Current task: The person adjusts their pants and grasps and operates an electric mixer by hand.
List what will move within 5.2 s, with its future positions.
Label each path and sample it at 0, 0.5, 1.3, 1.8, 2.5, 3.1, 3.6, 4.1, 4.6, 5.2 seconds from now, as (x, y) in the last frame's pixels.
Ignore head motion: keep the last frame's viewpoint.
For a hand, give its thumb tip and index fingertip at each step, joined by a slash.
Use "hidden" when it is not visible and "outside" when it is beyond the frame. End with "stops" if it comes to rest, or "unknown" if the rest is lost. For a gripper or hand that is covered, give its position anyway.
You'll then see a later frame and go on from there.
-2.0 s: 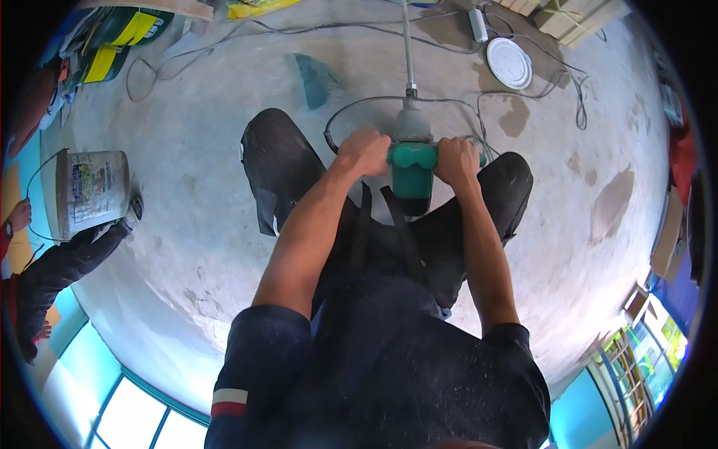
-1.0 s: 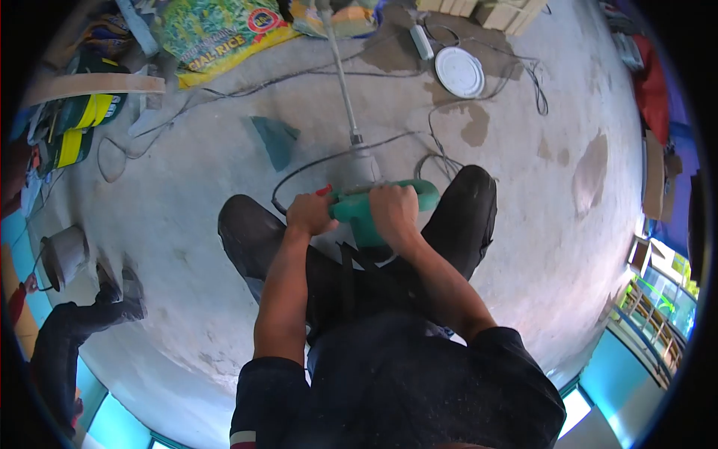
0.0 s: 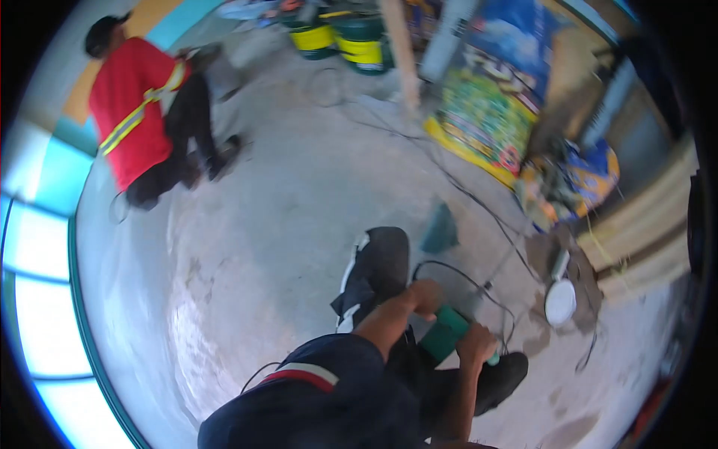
right hand: (470, 337)/(471, 333) (522, 331)/(531, 323) (512, 320)/(500, 326) (509, 319)/(496, 332) (558, 376)/(566, 365) (506, 339)/(512, 330) (506, 335)/(497, 336) (538, 356)/(546, 343) (533, 351)/(547, 343) (502, 335)/(503, 328)

